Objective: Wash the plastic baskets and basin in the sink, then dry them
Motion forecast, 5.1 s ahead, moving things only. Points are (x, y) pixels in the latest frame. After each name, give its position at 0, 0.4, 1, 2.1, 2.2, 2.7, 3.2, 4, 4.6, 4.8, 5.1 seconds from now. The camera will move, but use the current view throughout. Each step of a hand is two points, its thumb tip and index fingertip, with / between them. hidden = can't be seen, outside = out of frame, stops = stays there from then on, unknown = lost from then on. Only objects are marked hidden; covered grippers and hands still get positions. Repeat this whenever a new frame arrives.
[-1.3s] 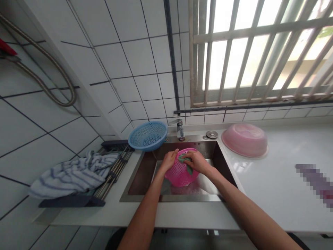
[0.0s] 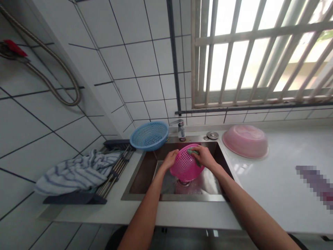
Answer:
pink perforated basket: (187, 163) (184, 165) (184, 169) (187, 164) (186, 165) (182, 167) (183, 168) (187, 163) (182, 169) stops
green scouring pad: (194, 155) (184, 158) (188, 162) (196, 153) (194, 155) (181, 164) (181, 164) (196, 153) (186, 162) (190, 159) (185, 161)
right hand: (191, 153)/(189, 152) (182, 162)/(180, 161) (185, 160)/(183, 158) (194, 151)/(193, 150) (191, 153)/(190, 151) (181, 165)/(179, 164) (181, 166)/(178, 165) (193, 151)/(192, 150) (185, 159)/(182, 158) (187, 157)/(185, 156) (184, 161)/(181, 160)

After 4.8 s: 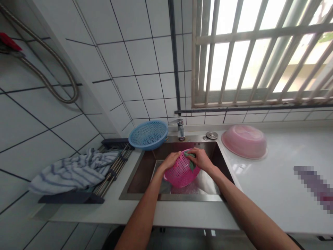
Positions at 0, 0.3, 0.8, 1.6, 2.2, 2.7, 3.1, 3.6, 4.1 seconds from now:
green scouring pad: (189, 158) (184, 160) (184, 161) (193, 153) (186, 161) (187, 158) (181, 158) (193, 156) (188, 166)
left hand: (181, 151)/(181, 160) (181, 151)/(180, 159) (180, 151)/(179, 159) (178, 151)/(180, 155) (180, 150)/(179, 159) (178, 149)/(178, 157) (174, 147)/(175, 155) (172, 147)/(174, 155) unknown
right hand: (187, 157)/(184, 156) (183, 161)/(180, 160) (184, 161)/(181, 160) (191, 153)/(190, 151) (185, 159)/(183, 158) (185, 157)/(183, 155) (183, 160)/(180, 158) (194, 155)/(194, 155) (189, 168)/(188, 167)

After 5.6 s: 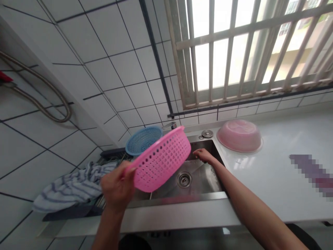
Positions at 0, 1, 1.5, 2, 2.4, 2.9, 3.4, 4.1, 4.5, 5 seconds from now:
pink perforated basket: (159, 160) (144, 138) (142, 140) stops
green scouring pad: hidden hidden hidden hidden hidden hidden (206, 142) (197, 146) (198, 147) (200, 152)
clear plastic basin: (239, 135) (239, 135) (239, 135) (239, 135) (239, 133) (250, 97) (200, 165) (183, 162) (186, 165) (197, 175)
left hand: (138, 166)/(137, 173) (153, 148)/(153, 143) (175, 157)/(177, 157) (176, 156)/(179, 157) (176, 156)/(179, 157) (175, 156)/(178, 156) (169, 154)/(171, 152) (162, 134)/(163, 125) (166, 125)/(168, 124) (167, 125)/(168, 125)
right hand: (194, 153)/(194, 155) (192, 168)/(194, 170) (192, 156)/(194, 155) (226, 144)/(227, 145) (234, 141)/(234, 142) (247, 105)/(252, 103) (203, 146)/(205, 146) (193, 148)/(196, 150) (194, 149)/(197, 150) (199, 156)/(199, 156)

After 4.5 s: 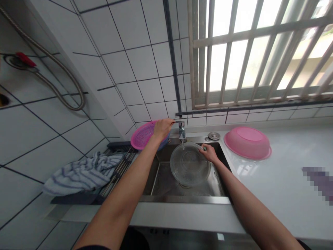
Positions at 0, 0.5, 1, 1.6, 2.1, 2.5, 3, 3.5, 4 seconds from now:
green scouring pad: (204, 148) (205, 153) hidden hidden (199, 151) (200, 150) (202, 148) (195, 156) (208, 146)
clear plastic basin: (190, 165) (199, 176) (188, 165) (187, 172) (185, 166) (184, 161) (190, 161) (191, 166) (190, 165)
left hand: (174, 123)/(175, 122) (175, 123)/(176, 123) (175, 123)/(177, 122) (174, 123)/(176, 122) (174, 122)/(176, 122) (174, 124)/(176, 124) (177, 147)/(176, 150) (182, 149)/(185, 156) (178, 158)/(177, 151)
right hand: (199, 149)/(202, 151) (203, 157)/(203, 157) (198, 150)/(201, 153) (197, 155)/(198, 158) (194, 155)/(197, 155) (195, 152)/(198, 153) (196, 150)/(199, 151) (192, 160)/(194, 160) (204, 149)/(206, 150)

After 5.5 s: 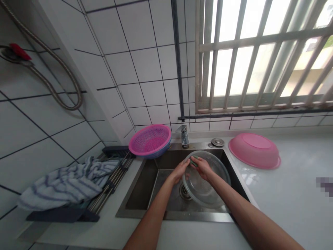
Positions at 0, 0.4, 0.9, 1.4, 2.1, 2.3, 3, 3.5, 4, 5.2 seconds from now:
green scouring pad: (194, 162) (187, 173) hidden hidden (186, 174) (196, 160) (194, 158) (186, 170) (189, 169) (195, 160)
clear plastic basin: (206, 178) (203, 175) (192, 180) (196, 181) (205, 178) (209, 178) (209, 175) (202, 171) (205, 170) (207, 178)
right hand: (192, 158)/(193, 159) (184, 173)/(186, 174) (195, 153)/(198, 163) (191, 164)/(194, 167) (186, 176)/(188, 175) (196, 159)/(198, 158) (194, 157)/(194, 158) (186, 171)/(186, 172) (190, 169)/(191, 170) (195, 159)/(195, 159)

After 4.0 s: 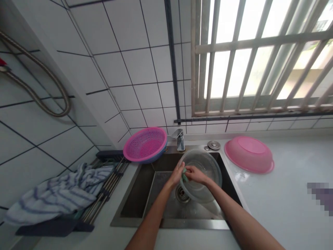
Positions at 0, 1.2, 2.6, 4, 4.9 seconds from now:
green scouring pad: (185, 174) (191, 165) (192, 163) (193, 163) (183, 180)
clear plastic basin: (200, 175) (202, 183) (203, 178) (205, 182) (200, 179)
right hand: (186, 175)/(187, 175) (191, 164)/(191, 164) (192, 162)/(190, 163) (194, 161)/(194, 160) (182, 181)/(183, 181)

